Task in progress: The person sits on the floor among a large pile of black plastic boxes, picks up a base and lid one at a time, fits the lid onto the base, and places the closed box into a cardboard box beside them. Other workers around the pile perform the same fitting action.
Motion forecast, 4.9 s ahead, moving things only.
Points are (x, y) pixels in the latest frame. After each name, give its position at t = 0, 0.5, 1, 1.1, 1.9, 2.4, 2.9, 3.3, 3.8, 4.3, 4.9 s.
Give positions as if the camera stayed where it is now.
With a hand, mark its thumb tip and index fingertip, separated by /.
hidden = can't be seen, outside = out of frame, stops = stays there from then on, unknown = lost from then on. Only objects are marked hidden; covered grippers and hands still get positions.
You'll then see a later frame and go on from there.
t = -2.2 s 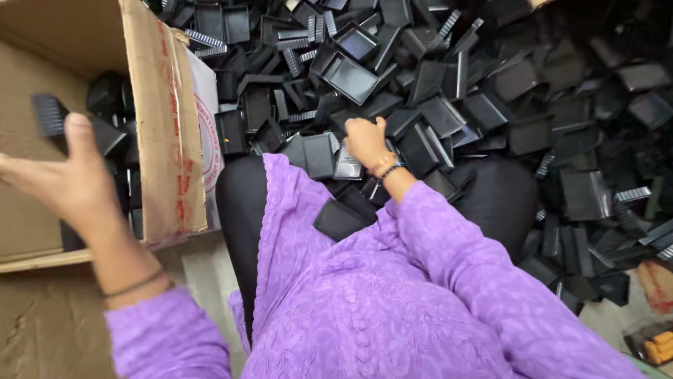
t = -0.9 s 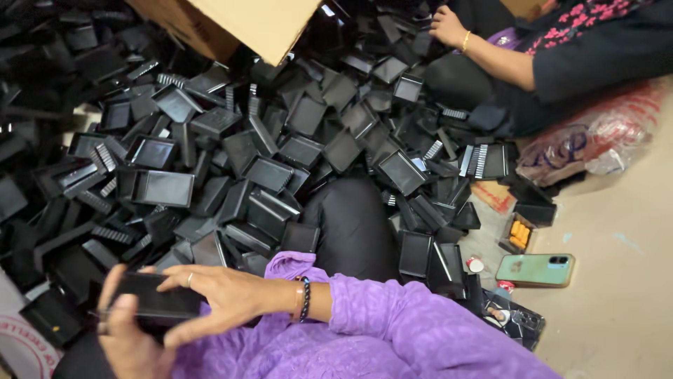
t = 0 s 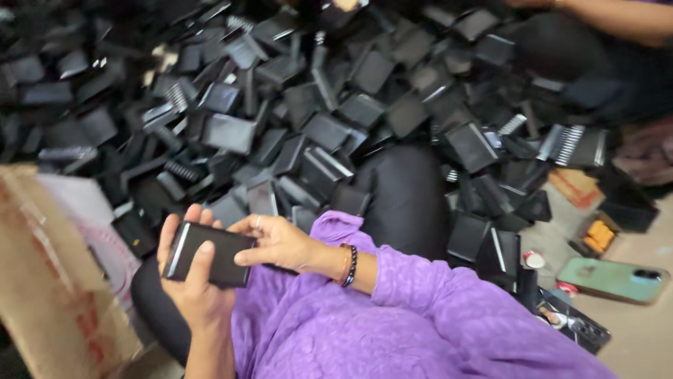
black plastic box base: (207, 259) outside hidden hidden hidden hidden hidden hidden hidden hidden hidden
black plastic box lid: (211, 254) outside hidden hidden hidden hidden hidden hidden hidden hidden hidden
black plastic box base: hidden (322, 171) (237, 211) (223, 220) (249, 236) (225, 253) outside hidden hidden hidden hidden
black plastic box lid: hidden hidden hidden (313, 129) (247, 199) (229, 243) outside hidden hidden hidden hidden
black plastic box base: hidden hidden hidden hidden hidden hidden (304, 193) (253, 212) (181, 275) (220, 245) (228, 245)
black plastic box lid: hidden hidden hidden hidden hidden hidden hidden hidden (221, 214) (223, 187) (226, 228)
left hand: (205, 248)/(171, 219) (40, 287)/outside (229, 195)/(207, 182) (219, 205)/(199, 195) (192, 208)/(234, 187) (166, 233)/(212, 215) outside (205, 233)/(213, 212) (107, 276)/(148, 239) (157, 235)/(194, 209) (177, 224)/(211, 208)
right hand: (235, 263)/(223, 238) (324, 180)/(333, 162) (285, 184)/(290, 175) (300, 144)/(309, 133) (253, 225)/(249, 184) (253, 276)/(233, 238) (290, 207)/(296, 185) (265, 204)/(267, 191) (226, 226)/(225, 188) (221, 211)/(221, 177) (238, 238)/(224, 215)

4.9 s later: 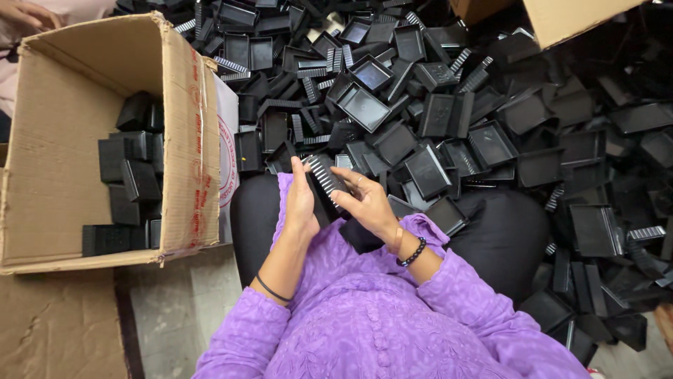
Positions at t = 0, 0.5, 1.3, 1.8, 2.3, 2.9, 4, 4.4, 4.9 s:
black plastic box base: (319, 198) (313, 196) (327, 180) (330, 184) (305, 198) hidden hidden hidden hidden
black plastic box lid: (328, 183) (317, 191) (334, 174) (335, 178) (307, 193) hidden hidden hidden hidden
black plastic box base: hidden hidden hidden hidden hidden (362, 134) (325, 193) (305, 199) (113, 154)
black plastic box lid: hidden hidden hidden hidden hidden hidden (332, 180) (308, 194) (113, 150)
left hand: (293, 159)/(321, 161) (284, 171)/(305, 174) (297, 146)/(307, 137) (289, 154)/(319, 139) (313, 192)/(300, 155) (282, 172)/(279, 166) (298, 155)/(320, 146) (269, 169)/(298, 176) (166, 149)/(82, 152)
right hand: (333, 197)/(331, 172) (327, 224)/(328, 195) (333, 196)/(338, 161) (337, 208)/(341, 179) (326, 211)/(328, 190) (356, 171)/(355, 162) (323, 187)/(328, 159) (316, 225)/(321, 192) (346, 183)/(361, 170)

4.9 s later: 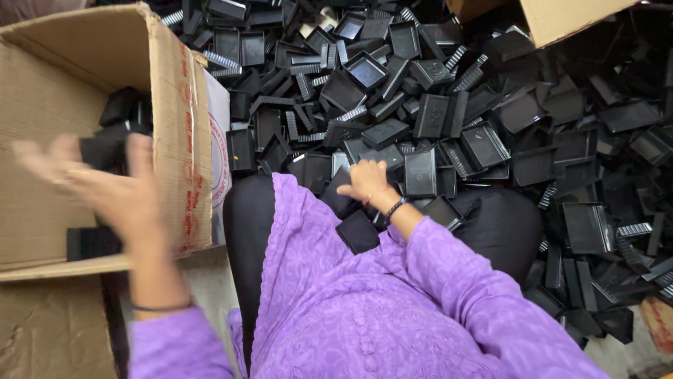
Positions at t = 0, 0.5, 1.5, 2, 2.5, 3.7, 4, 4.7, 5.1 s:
black plastic box base: (343, 191) (315, 194) (341, 195) (327, 197) hidden hidden hidden hidden hidden
black plastic box lid: hidden hidden (357, 179) (330, 192) hidden hidden hidden hidden hidden
black plastic box base: (420, 173) (420, 173) (420, 173) (420, 173) (417, 176) (332, 193) (326, 196) (247, 198) hidden
black plastic box lid: hidden hidden hidden hidden hidden (363, 153) (337, 185) (244, 194) (94, 165)
left hand: (156, 148)/(66, 152) (298, 165)/(305, 161) (316, 156)/(342, 151) (290, 161)/(315, 171) unknown
right hand: (341, 181)/(356, 168) (352, 167)/(363, 154) (352, 200)/(360, 171) (335, 226)/(344, 198) (417, 166)/(435, 160) (352, 170)/(375, 142) (330, 189)/(338, 165) (337, 203)/(334, 183) (378, 137)/(370, 124)

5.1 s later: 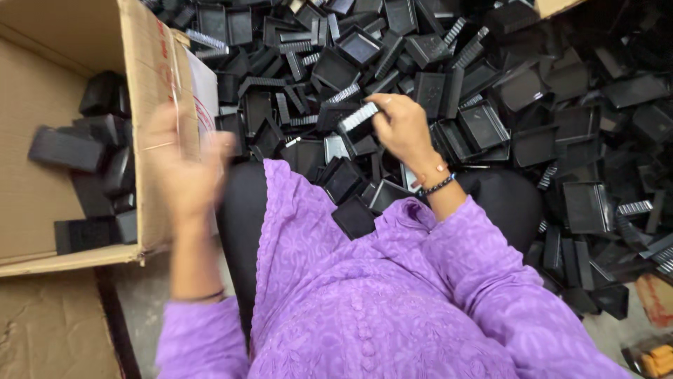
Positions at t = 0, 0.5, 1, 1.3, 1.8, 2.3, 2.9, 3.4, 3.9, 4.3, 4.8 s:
black plastic box base: (360, 118) (283, 183) (316, 186) (300, 182) (317, 196) (320, 192) (324, 180) (310, 188) (68, 125) hidden hidden
black plastic box lid: hidden hidden hidden hidden (397, 145) (362, 170) (336, 169) (314, 183) (68, 121) hidden hidden
black plastic box lid: (353, 218) (353, 221) (334, 164) (370, 96) (377, 114) (377, 114) (377, 114) (377, 114) (377, 114) (375, 106) (339, 152)
black plastic box base: hidden hidden hidden hidden hidden hidden hidden hidden hidden (350, 139) (326, 168)
left hand: (224, 145)/(178, 117) (259, 150)/(269, 144) (304, 140)/(312, 130) (273, 143)/(297, 141) (315, 156)/(323, 154) (354, 170)/(346, 153) (285, 138)/(324, 132) (319, 169)/(308, 140) (123, 114)/(21, 92) (384, 160)/(367, 149) (305, 132)/(313, 129)
right hand: (372, 118)/(364, 104) (359, 203)/(350, 191) (332, 195)/(343, 163) (361, 139)/(381, 108) (395, 136)/(400, 130) (371, 145)/(369, 140) (336, 186)/(339, 152) (330, 195)/(330, 166) (380, 151)/(389, 141) (363, 127)/(383, 91) (342, 166)/(347, 138)

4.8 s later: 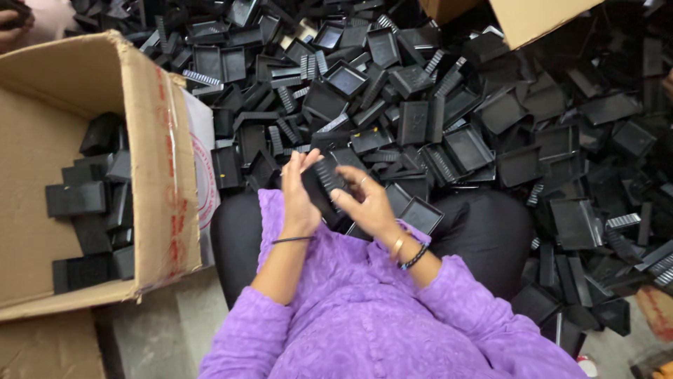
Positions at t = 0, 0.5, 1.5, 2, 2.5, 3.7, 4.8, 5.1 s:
black plastic box lid: (330, 182) (317, 199) (94, 162) hidden hidden hidden hidden hidden
black plastic box base: (320, 196) (311, 207) (95, 164) hidden hidden hidden hidden hidden
black plastic box lid: hidden (345, 166) (345, 160) (432, 130) (436, 132) (328, 200) hidden hidden
black plastic box base: hidden hidden hidden hidden (386, 198) (320, 209) hidden hidden
black plastic box base: hidden hidden hidden hidden hidden hidden (348, 170) (291, 190)
left hand: (298, 162)/(306, 158) (279, 174)/(307, 165) (209, 181)/(169, 170) (320, 190)/(318, 184) (394, 208)/(382, 191) (288, 169)/(317, 164) (262, 184)/(247, 181) (262, 164)/(281, 158)
right hand: (335, 194)/(339, 167) (322, 209)/(322, 183) (340, 172)/(359, 150) (422, 161)/(435, 144) (431, 168)/(446, 149) (324, 223)/(328, 191) (359, 170)/(363, 167) (352, 169)/(356, 153)

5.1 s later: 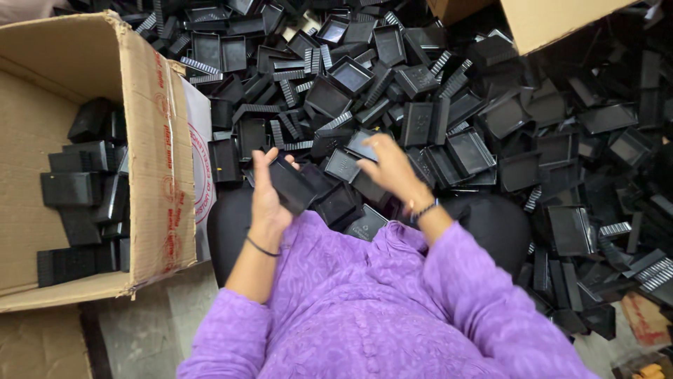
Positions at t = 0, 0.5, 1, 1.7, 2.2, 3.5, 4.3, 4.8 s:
black plastic box base: (291, 185) (294, 211) (311, 210) (335, 185) (320, 199) hidden hidden hidden
black plastic box lid: hidden hidden (353, 167) (345, 166) (326, 192) hidden hidden hidden
black plastic box base: hidden hidden hidden hidden hidden (268, 190) (313, 201) (302, 216)
black plastic box lid: hidden hidden hidden hidden hidden (309, 184) (323, 191) (305, 211)
left hand: (263, 158)/(281, 153) (264, 171)/(283, 179) (281, 168)/(312, 173) (340, 166)/(340, 149) (276, 162)/(310, 155) (265, 173)/(252, 155) (279, 167)/(308, 155) (289, 187)/(275, 188)
right hand: (353, 167)/(357, 150) (340, 167)/(346, 145) (344, 170)/(350, 151) (346, 190)/(353, 169) (321, 220)/(327, 186) (313, 185)/(318, 171) (319, 210)/(325, 177) (313, 236)/(316, 211)

